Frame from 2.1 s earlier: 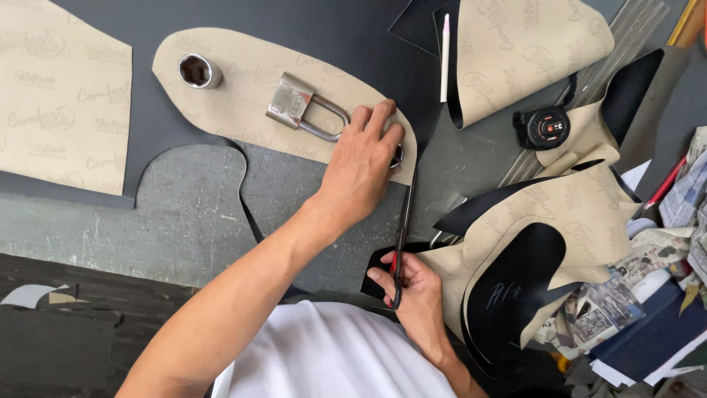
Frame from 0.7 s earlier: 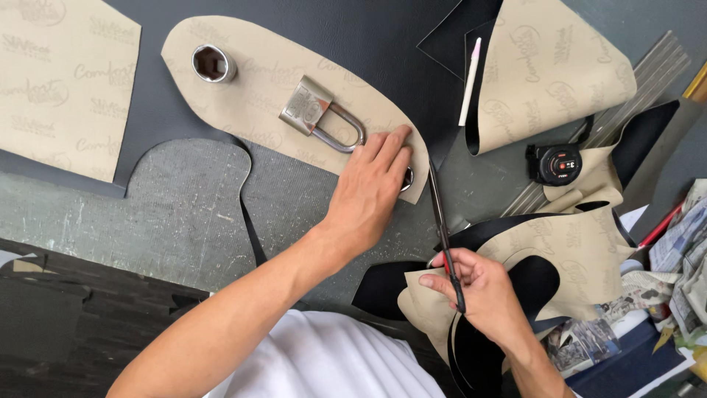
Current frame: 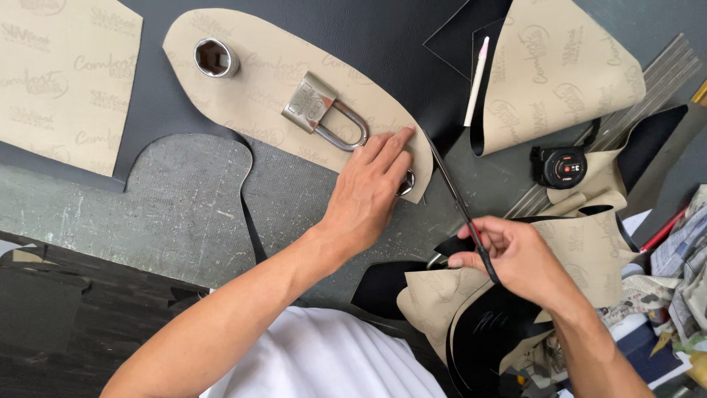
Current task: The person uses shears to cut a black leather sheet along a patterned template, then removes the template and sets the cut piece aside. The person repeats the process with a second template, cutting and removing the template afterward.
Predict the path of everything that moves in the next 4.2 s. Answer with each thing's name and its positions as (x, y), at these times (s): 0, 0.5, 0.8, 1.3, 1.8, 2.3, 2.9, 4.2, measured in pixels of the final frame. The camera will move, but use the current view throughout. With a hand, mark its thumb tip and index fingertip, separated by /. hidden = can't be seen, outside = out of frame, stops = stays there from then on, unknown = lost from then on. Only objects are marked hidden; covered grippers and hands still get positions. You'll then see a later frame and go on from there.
red and black handled shears: (465, 213) (463, 189) (466, 181) (461, 156) (450, 138) (429, 122) (400, 97) (364, 31)
left hand: (389, 185)/(407, 158) (382, 193)/(400, 159) (384, 192)/(399, 159) (384, 193)/(400, 162) (350, 169)/(316, 116) (268, 98)/(185, 41) (265, 99)/(186, 41) (269, 101)/(196, 45)
right hand: (453, 264)/(462, 246) (453, 239)/(464, 220) (459, 232)/(468, 210) (455, 208)/(466, 185) (448, 191)/(457, 165) (430, 176)/(433, 149) (401, 152)/(408, 125) (389, 81)/(394, 50)

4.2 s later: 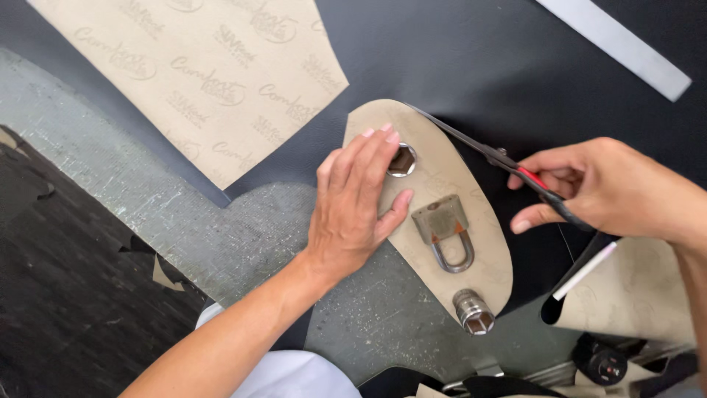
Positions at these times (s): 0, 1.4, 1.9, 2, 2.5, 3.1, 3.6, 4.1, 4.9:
red and black handled shears: (508, 164) (512, 113) (516, 102) (516, 102) (515, 96) (502, 90) (479, 71) (583, 254) outside
metal padlock: (443, 228) (443, 228) (443, 228) (443, 228) (443, 228) (443, 228) (443, 228) (443, 228) (488, 311)
chrome socket: (400, 159) (400, 159) (400, 159) (400, 159) (400, 159) (400, 159) (400, 159) (400, 159) (429, 244)
left hand: (406, 194)/(392, 136) (404, 181)/(390, 128) (402, 182)/(388, 130) (401, 182)/(388, 130) (398, 186)/(384, 131) (396, 187)/(381, 130) (392, 183)/(377, 128) (398, 206)/(378, 146) (516, 393)/(543, 315)
right hand: (514, 223)/(522, 191) (555, 161)/(538, 130) (578, 134)/(545, 99) (577, 132)/(543, 98) (567, 114)/(526, 99) (555, 107)/(514, 94) (528, 96)/(499, 73) (575, 302)/(584, 295) outside

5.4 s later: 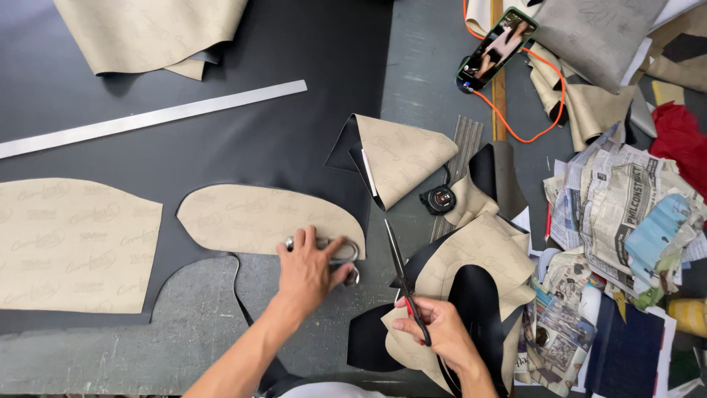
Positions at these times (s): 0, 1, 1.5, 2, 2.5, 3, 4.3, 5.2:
red and black handled shears: (405, 290) (414, 218) (414, 212) (397, 212) (428, 237) (434, 237) stops
metal padlock: (337, 249) (351, 308) stops
chrome socket: (291, 243) (312, 300) stops
chrome socket: (350, 275) (366, 336) stops
white marking pen: (368, 171) (368, 171) (368, 171) (368, 171) (368, 171) (375, 166) (247, 218) (301, 229)
oval beige template with matching cut leather piece: (271, 219) (271, 219) (271, 219) (271, 219) (271, 219) (275, 221) (229, 229) (233, 222)
left hand: (351, 268)/(343, 237) (370, 268)/(367, 231) (371, 266)/(366, 232) (377, 281)/(370, 242) (232, 369)/(215, 354) (373, 267)/(355, 241) (155, 240)/(145, 204) (141, 230)/(133, 198)
right hand: (395, 325)/(396, 311) (431, 246)/(419, 228) (432, 238)/(425, 223) (419, 239)/(410, 220) (447, 272)/(432, 225) (356, 186)/(358, 159) (167, 217)/(167, 210) (232, 228)/(235, 223)

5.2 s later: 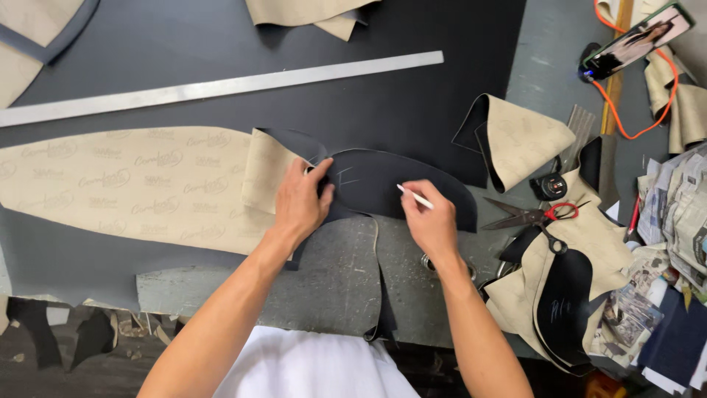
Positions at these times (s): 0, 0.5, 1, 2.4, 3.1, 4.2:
white marking pen: (415, 196) (529, 257) (484, 213) (550, 161) hidden (403, 260)
oval beige template with matching cut leather piece: (359, 182) (408, 192) (411, 191) (264, 186) (276, 190) (267, 190)
folded beige and black leather piece: (519, 139) (519, 139) (519, 139) (527, 136) (490, 76) (508, 57)
left hand: (330, 185)/(331, 156) (488, 230)/(489, 191) (376, 198)/(356, 173) (168, 200)/(166, 193) (211, 209)/(204, 202) (206, 202)/(208, 221)
right hand: (406, 192)/(405, 187) (544, 254)/(534, 243) (494, 229)/(501, 211) (512, 165)/(522, 163) (567, 116)/(563, 136) (427, 271)/(430, 242)

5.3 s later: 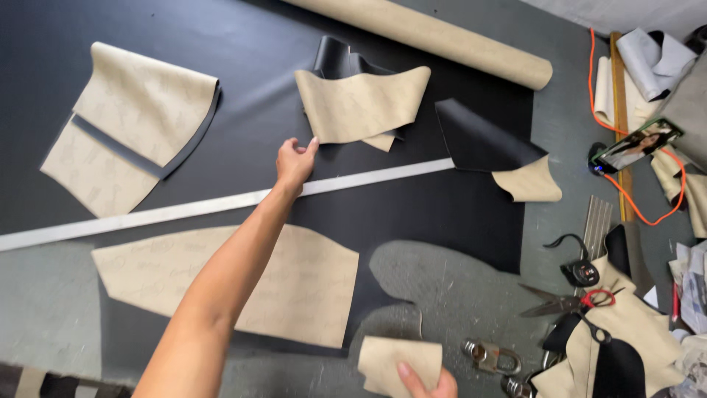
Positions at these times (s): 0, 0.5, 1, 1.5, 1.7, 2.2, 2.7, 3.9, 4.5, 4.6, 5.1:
metal padlock: (495, 358) (495, 358) (495, 358) (495, 358) (495, 358) (495, 358) (495, 358) (495, 358) (514, 360) (516, 360) (526, 358)
chrome socket: (473, 350) (473, 350) (473, 350) (473, 350) (473, 350) (473, 350) (473, 350) hidden (476, 348) (477, 345) (528, 329)
oval beige template with matching cut leather piece: (400, 363) (410, 334) (421, 341) (412, 334) (409, 339) (400, 359) (397, 364) (524, 376) (481, 342) (508, 331) (491, 320)
curved leather piece marked 2R: (359, 105) (467, 83) (466, 135) stops
large folded beige leather panel: (133, 124) (133, 124) (133, 124) (133, 124) (134, 130) (141, 120) (207, 109) hidden hidden hidden hidden
left hand: (320, 130)/(297, 131) (474, 100)/(475, 76) (324, 155)/(323, 132) (138, 194)/(66, 184) (133, 189)/(64, 173) (138, 155)/(84, 119) (228, 136)/(224, 119) (450, 362)/(456, 367) (488, 348)/(480, 325) (515, 344)/(506, 317) (481, 371)/(470, 349)
right hand: (403, 364)/(405, 347) (417, 344)/(423, 331) (426, 355)/(434, 337) (422, 339)/(428, 319) (414, 348)/(420, 325) (400, 371)/(402, 355) (394, 379)/(399, 359) (540, 381)/(532, 358) (494, 371)/(508, 350) (495, 366)/(510, 348) (536, 339)/(561, 332)

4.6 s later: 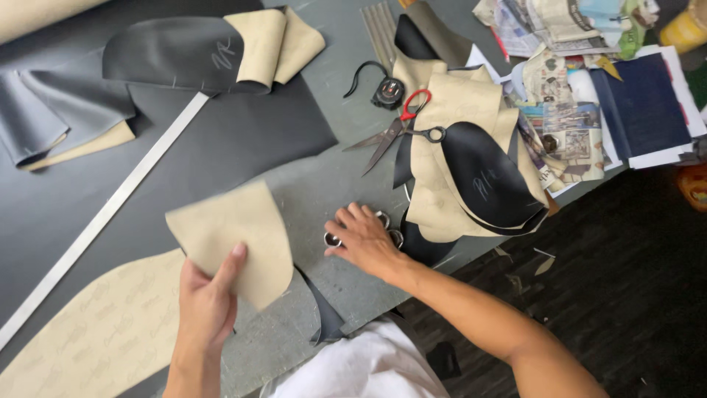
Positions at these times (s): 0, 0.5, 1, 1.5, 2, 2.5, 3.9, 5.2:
metal padlock: (378, 221) (383, 213) (388, 204) stops
chrome socket: (333, 239) (368, 188) stops
chrome socket: (394, 238) (399, 235) (404, 232) (409, 228) stops
white marking pen: hidden hidden (399, 192) (484, 209) (526, 167) (532, 114) (269, 292) (371, 285)
oval beige template with matching cut leather piece: (234, 240) (310, 214) (309, 217) (308, 220) (308, 220) (307, 223) outside (305, 221)
rectangular black leather strip: hidden hidden hidden hidden hidden hidden (273, 214) (233, 205)
left hand: (239, 249)/(235, 227) (322, 266)/(316, 251) (317, 286)/(319, 269) (315, 289)/(318, 273) (314, 291)/(316, 274) (312, 291)/(316, 274) outside (319, 271)/(315, 264)
right hand: (327, 253)/(329, 228) (353, 198)/(369, 174) (386, 197)/(394, 175) (467, 215)/(478, 189) (510, 164)/(504, 164) (498, 110)/(511, 118) (246, 306)/(261, 272) (344, 280)/(356, 271)

